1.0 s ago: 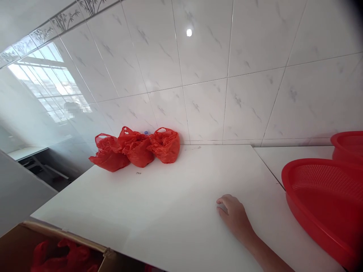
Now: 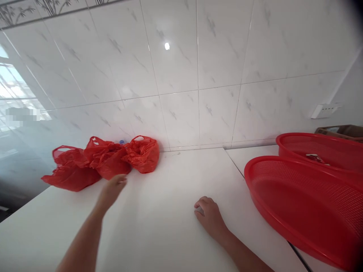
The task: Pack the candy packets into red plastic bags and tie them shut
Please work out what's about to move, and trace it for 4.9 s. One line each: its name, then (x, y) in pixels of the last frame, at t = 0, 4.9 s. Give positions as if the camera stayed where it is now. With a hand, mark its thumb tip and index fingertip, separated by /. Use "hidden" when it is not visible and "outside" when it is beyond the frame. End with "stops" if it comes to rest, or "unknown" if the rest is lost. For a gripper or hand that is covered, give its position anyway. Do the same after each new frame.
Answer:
red plastic basket: (309, 206) (331, 177)
left hand: (126, 181)/(125, 178) (178, 186)/(179, 182)
right hand: (200, 212)/(196, 211) (295, 188)/(299, 181)

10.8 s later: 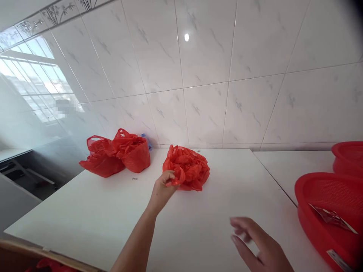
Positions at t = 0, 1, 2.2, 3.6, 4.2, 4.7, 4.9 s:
red plastic bag: (177, 177) (196, 195) (214, 196) (236, 210) (229, 209) (225, 209) (228, 206)
red bag stuffed with plastic bags: (188, 166) (185, 174) (164, 152) stops
left hand: (179, 183)/(176, 184) (179, 198)/(178, 184) (209, 186)/(207, 187) (205, 192)/(204, 197) (202, 201)/(213, 186) (201, 217)/(215, 201) (210, 204)/(219, 197)
right hand: (228, 233)/(223, 218) (203, 193)/(200, 190) (253, 234)/(246, 237) unknown

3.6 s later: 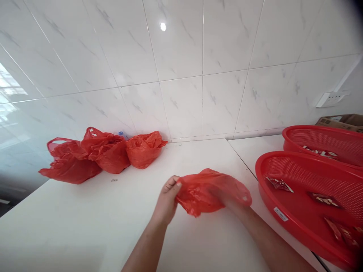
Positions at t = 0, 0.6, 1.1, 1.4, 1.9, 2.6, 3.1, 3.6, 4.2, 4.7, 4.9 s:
red plastic bag: (209, 192) (206, 193) (203, 193) (205, 191) (207, 188) (211, 192) (215, 194) (214, 199) (209, 188) (207, 190) (209, 193)
left hand: (182, 181)/(182, 185) (183, 190)/(193, 175) (183, 204)/(195, 189) (189, 192)/(197, 184) (186, 180)/(187, 173) (185, 177)/(177, 170) (189, 182)/(188, 174) (201, 193)/(208, 188) (198, 186)/(206, 180) (198, 195)/(202, 177) (196, 179)/(201, 175)

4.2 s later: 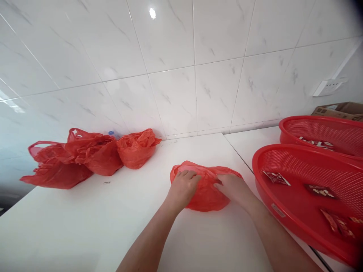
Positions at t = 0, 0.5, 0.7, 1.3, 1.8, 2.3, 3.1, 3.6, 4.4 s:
red plastic bag: (205, 187) (204, 189) (205, 192) (202, 187) (199, 189) (201, 187) (200, 184) (199, 182) (199, 180)
left hand: (193, 186)/(202, 179) (195, 195)/(198, 175) (191, 179)/(197, 173) (178, 173)/(177, 174) (181, 178)/(175, 172) (179, 176)/(175, 172) (174, 174)/(174, 171) stops
right hand: (218, 184)/(219, 189) (214, 196)/(210, 190) (211, 180)/(210, 171) (209, 177)/(208, 172) (206, 176)/(206, 168) (214, 171)/(212, 174) (207, 181)/(202, 178) (207, 184)/(202, 181) unknown

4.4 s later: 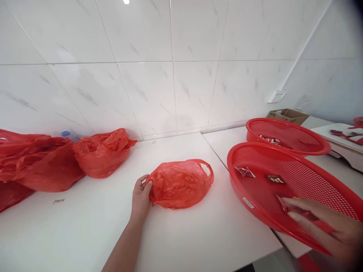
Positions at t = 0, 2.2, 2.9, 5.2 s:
red plastic bag: (179, 184) (180, 186) (181, 185) (170, 192)
bunch of red candy packets: (272, 184) (218, 156) (174, 186) hidden
left hand: (152, 181)/(150, 177) (151, 181)/(151, 176) (150, 181)/(150, 176) (159, 179)/(159, 170)

